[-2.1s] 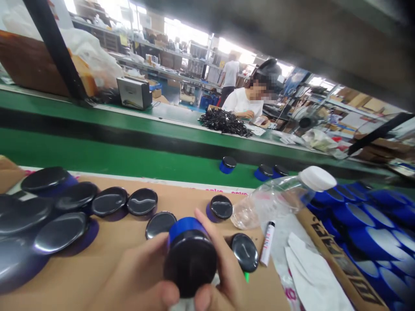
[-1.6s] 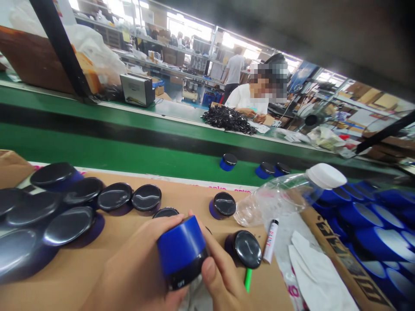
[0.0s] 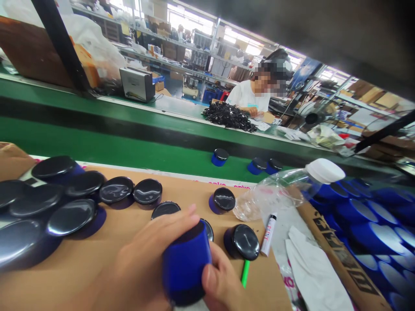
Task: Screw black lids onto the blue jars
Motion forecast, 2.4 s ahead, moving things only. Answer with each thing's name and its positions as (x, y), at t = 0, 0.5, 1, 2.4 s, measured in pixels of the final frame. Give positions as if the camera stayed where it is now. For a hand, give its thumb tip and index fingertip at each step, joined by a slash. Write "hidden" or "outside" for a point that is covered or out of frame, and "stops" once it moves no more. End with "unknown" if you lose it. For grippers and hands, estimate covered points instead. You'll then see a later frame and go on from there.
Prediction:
left hand: (192, 276)/(192, 219) (150, 302)/(184, 219) (165, 272)/(190, 220) (166, 297)/(188, 216)
right hand: (200, 286)/(172, 234) (172, 285)/(197, 228) (165, 284)/(198, 210) (178, 289)/(190, 206)

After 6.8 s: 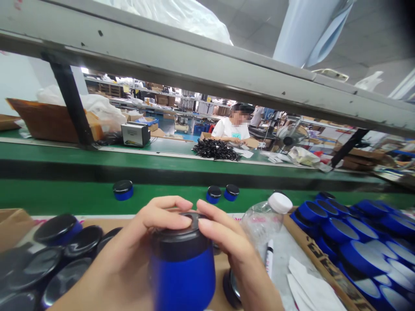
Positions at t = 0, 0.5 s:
blue jar with black lid: (183, 263) (183, 252)
left hand: (181, 276)/(180, 235) (179, 255)/(190, 217)
right hand: (218, 277)/(203, 227) (184, 275)/(201, 220)

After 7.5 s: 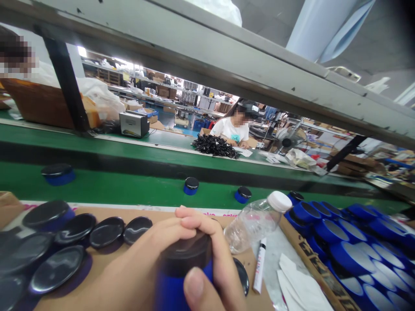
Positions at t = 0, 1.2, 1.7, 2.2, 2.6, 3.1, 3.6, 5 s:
blue jar with black lid: (185, 272) (161, 238) (133, 236) (151, 228) (166, 254) (165, 244) (156, 246) (161, 260)
blue jar with black lid: (191, 186) (191, 186) (176, 220) (160, 259) hidden hidden hidden hidden
left hand: (171, 227)/(202, 225) (158, 240)/(168, 199) (144, 248)/(150, 188) (131, 241)/(148, 198) (166, 246)/(174, 214) (161, 249)/(166, 206) (151, 255)/(160, 219) unknown
right hand: (199, 259)/(183, 228) (215, 194)/(198, 180) unknown

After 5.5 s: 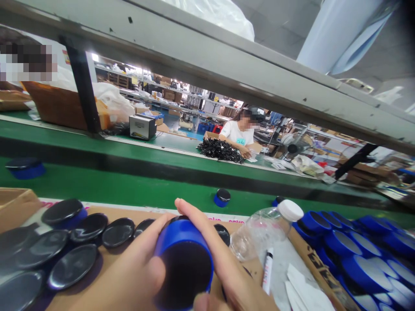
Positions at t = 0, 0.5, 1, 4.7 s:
blue jar with black lid: (184, 263) (182, 253) (175, 255) (177, 301)
left hand: (133, 247)/(163, 219) (188, 236)/(188, 217) (179, 249)/(177, 221) (165, 292)/(192, 241)
right hand: (190, 260)/(179, 204) (232, 235)/(197, 193) (205, 263)/(189, 201) (185, 275)/(177, 228)

